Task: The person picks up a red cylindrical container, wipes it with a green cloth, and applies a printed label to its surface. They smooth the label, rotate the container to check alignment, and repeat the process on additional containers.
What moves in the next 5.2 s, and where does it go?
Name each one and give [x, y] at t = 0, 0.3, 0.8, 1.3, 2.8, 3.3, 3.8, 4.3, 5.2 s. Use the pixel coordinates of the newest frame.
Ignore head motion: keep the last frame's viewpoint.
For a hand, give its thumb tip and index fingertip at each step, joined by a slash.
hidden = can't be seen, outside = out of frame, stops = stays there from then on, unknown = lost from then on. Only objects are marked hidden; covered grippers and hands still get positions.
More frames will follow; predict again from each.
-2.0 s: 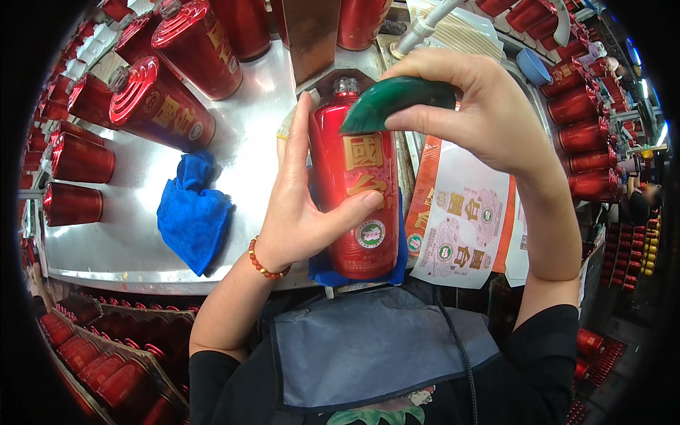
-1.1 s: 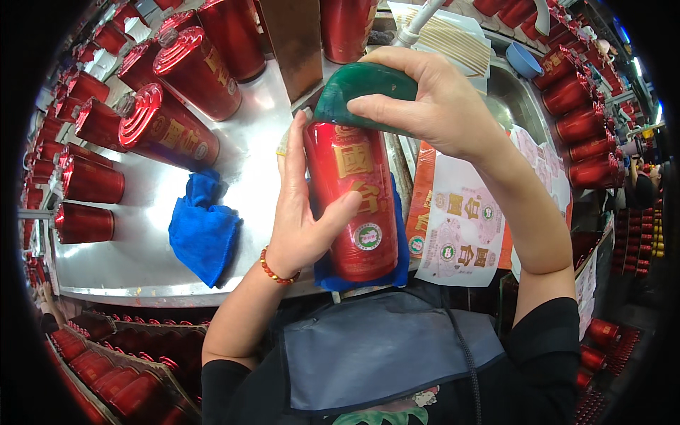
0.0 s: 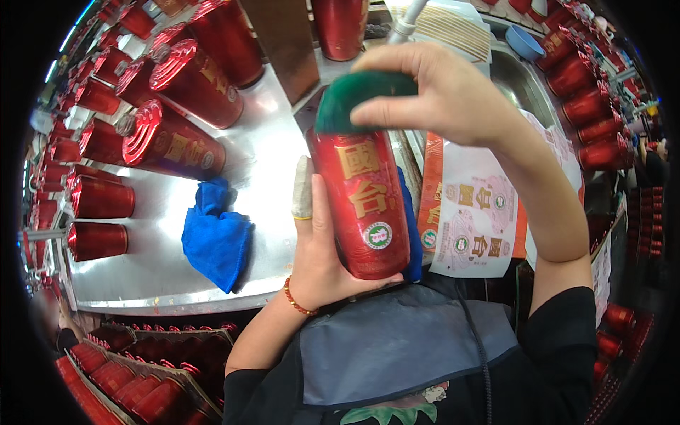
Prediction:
green squeegee: [363, 99] [423, 140] [428, 166] [393, 276] [372, 307] [404, 283] [379, 263] [401, 193] [363, 231]
left hand: [396, 278]/[310, 171] [388, 275]/[302, 172] [383, 271]/[301, 170] [387, 257]/[302, 164] [376, 258]/[317, 180] [371, 258]/[323, 177] [373, 254]/[322, 178] [375, 256]/[322, 179] [373, 263]/[329, 181]
right hand: [365, 109]/[356, 82] [410, 154]/[411, 137] [417, 176]/[415, 153] [408, 267]/[396, 263] [409, 284]/[383, 279] [422, 277]/[403, 269] [420, 253]/[392, 228] [398, 210]/[387, 186] [391, 223]/[364, 215]

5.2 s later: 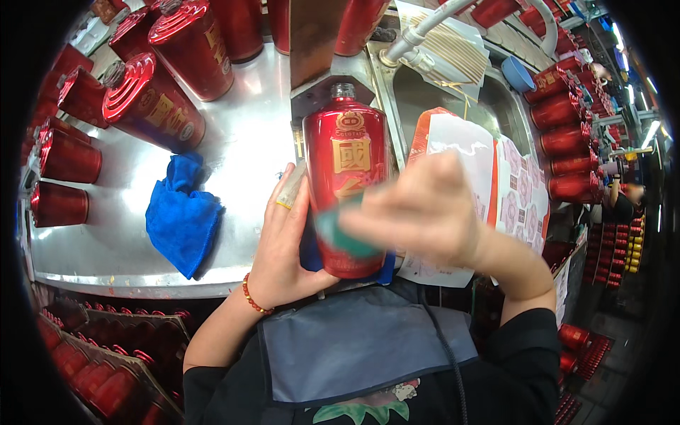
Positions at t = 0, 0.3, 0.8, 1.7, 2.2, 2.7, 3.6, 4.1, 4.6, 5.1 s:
green squeegee: [348, 228] [413, 75] [470, 251] [471, 225] [421, 195] [404, 209] [412, 197] [417, 205] [418, 247] [412, 217]
crumpled blue cloth: [183, 217] [183, 217] [208, 193] [335, 198] [212, 211] stops
left hand: [342, 262]/[313, 174] [285, 262]/[240, 184] [222, 186]/[217, 183] [339, 216]/[349, 206] [291, 166]/[271, 117] [334, 150]/[304, 99] [327, 138]/[315, 95] [337, 155]/[306, 98] [342, 192]/[293, 126] [332, 178]/[294, 125]
right hand: [375, 223]/[354, 212] [394, 114]/[384, 91] [445, 261]/[458, 240] [451, 237]/[468, 212] [406, 134]/[387, 133] [356, 155]/[349, 111] [353, 144]/[351, 113] [357, 161]/[352, 113] [374, 199]/[364, 150] [382, 157]/[368, 137]

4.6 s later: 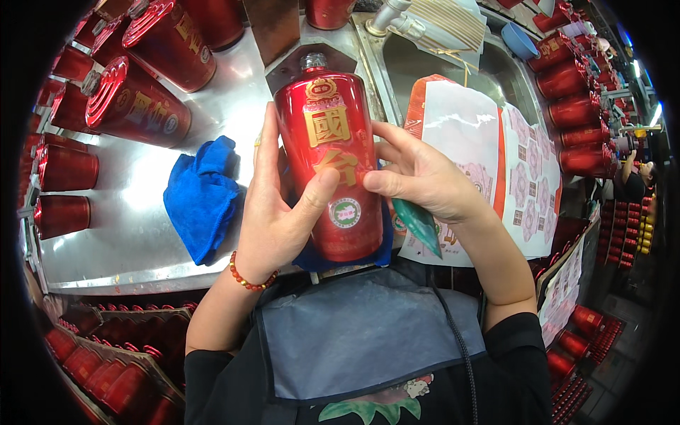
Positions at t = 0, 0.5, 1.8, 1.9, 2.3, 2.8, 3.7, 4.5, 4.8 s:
green squeegee: [418, 224] [410, 192] [356, 62] [353, 64] [362, 27] [355, 61] [375, 37] [352, 146] [334, 198]
left hand: [328, 168]/[276, 105] [316, 154]/[277, 104] [356, 260]/[271, 123] [364, 274]/[289, 135] [362, 246]/[286, 137] unknown
right hand: [363, 173]/[355, 123] [370, 128]/[360, 109] [346, 79]/[337, 48] [344, 87]/[338, 56] [353, 55]/[341, 23] [353, 80]/[341, 51] [363, 63]/[353, 31] [370, 138]/[334, 124] [372, 205]/[345, 191]

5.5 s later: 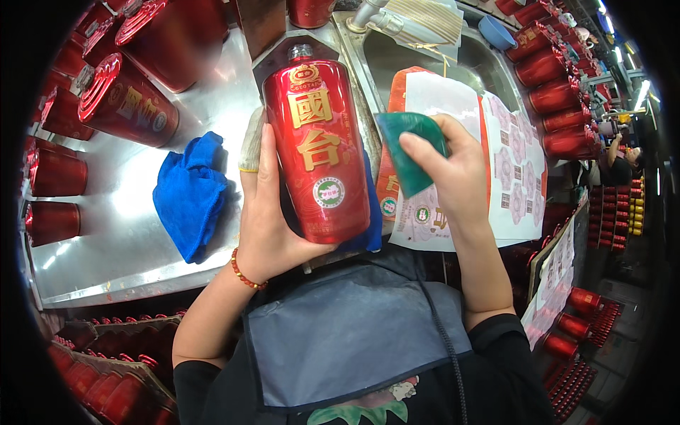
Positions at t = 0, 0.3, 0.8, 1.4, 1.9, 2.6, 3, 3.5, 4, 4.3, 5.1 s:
red bottle with gold characters: [317, 149] [316, 147] [309, 143] [302, 145] [309, 146] [313, 149] [319, 145] [317, 148] stops
green squeegee: [410, 147] [414, 155] [427, 173] [419, 180] [400, 97] [420, 161] [418, 170] [366, 222] [365, 221] [364, 222] [416, 89]
left hand: [338, 226]/[264, 120] [344, 241]/[279, 136] [353, 238]/[344, 188] [347, 236]/[374, 194] [331, 216]/[290, 149] [355, 234]/[332, 185] [317, 184]/[278, 120] [325, 127]/[283, 65] [329, 146]/[278, 67] [330, 150]/[277, 66] [351, 218]/[335, 158]
right hand: [394, 140]/[395, 128] [411, 148]/[409, 138] [423, 168]/[424, 157] [418, 172]/[416, 161] [384, 117]/[383, 95] [412, 159]/[412, 147] [410, 171]/[408, 156] [359, 239]/[357, 212] [358, 239]/[355, 215] [358, 240]/[355, 215] [408, 89]/[410, 68]

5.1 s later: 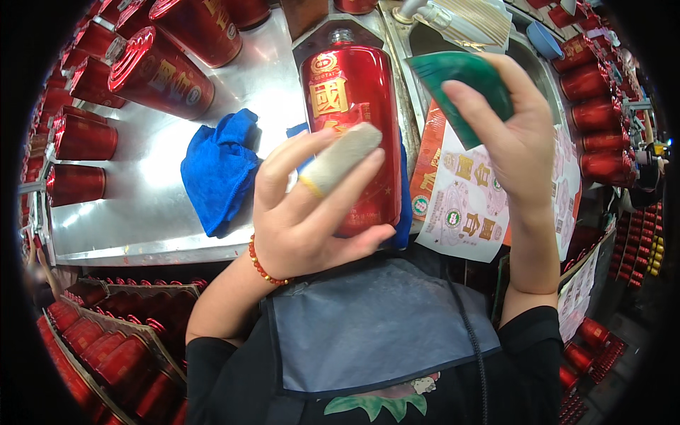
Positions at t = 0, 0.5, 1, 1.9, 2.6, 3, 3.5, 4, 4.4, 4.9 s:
red bottle with gold characters: [352, 136] [360, 131] [366, 127] [363, 138] [365, 140] [365, 137] [367, 137] [363, 136] [355, 136] [356, 133]
green squeegee: [463, 90] hidden hidden [397, 116] [378, 126] [388, 109] [400, 170] [437, 175] [462, 149] [422, 192]
left hand: [381, 214]/[373, 151] [411, 239]/[390, 165] [422, 244]/[399, 160] [382, 222]/[315, 107] [388, 222]/[318, 109] [387, 221]/[320, 109] [389, 216]/[320, 106] [384, 211]/[314, 101] [368, 218]/[315, 123] [356, 216]/[301, 126]

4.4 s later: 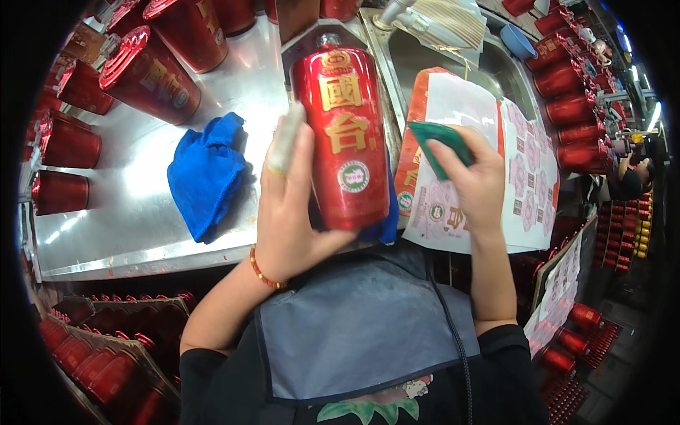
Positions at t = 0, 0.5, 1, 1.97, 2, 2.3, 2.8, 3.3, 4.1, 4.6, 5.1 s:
red bottle with gold characters: [340, 136] [340, 134] [333, 139] [346, 139] [345, 139] [345, 139] [342, 138] [355, 134] [345, 133] [338, 132] [338, 132]
green squeegee: [442, 145] [407, 185] [397, 191] [398, 98] [386, 111] [389, 84] [450, 55] [544, 225] [549, 233] [562, 235] [538, 263]
pink printed label: hidden hidden hidden hidden hidden hidden hidden [541, 212] [540, 220] [546, 221] [498, 203]
left hand: [355, 217]/[303, 123] [343, 215]/[288, 127] [348, 223]/[295, 135] [352, 214]/[306, 132] [354, 214]/[306, 132] [360, 216]/[307, 131] [373, 233]/[351, 140] [360, 144]/[302, 36] unknown
right hand: [431, 149]/[434, 134] [397, 193]/[395, 172] [393, 185]/[389, 167] [410, 108]/[395, 86] [407, 112]/[388, 91] [418, 92]/[389, 64] [435, 58]/[443, 40] [561, 202]/[547, 204] [539, 214]/[544, 222] [552, 217]/[555, 222] [526, 199]/[533, 196]

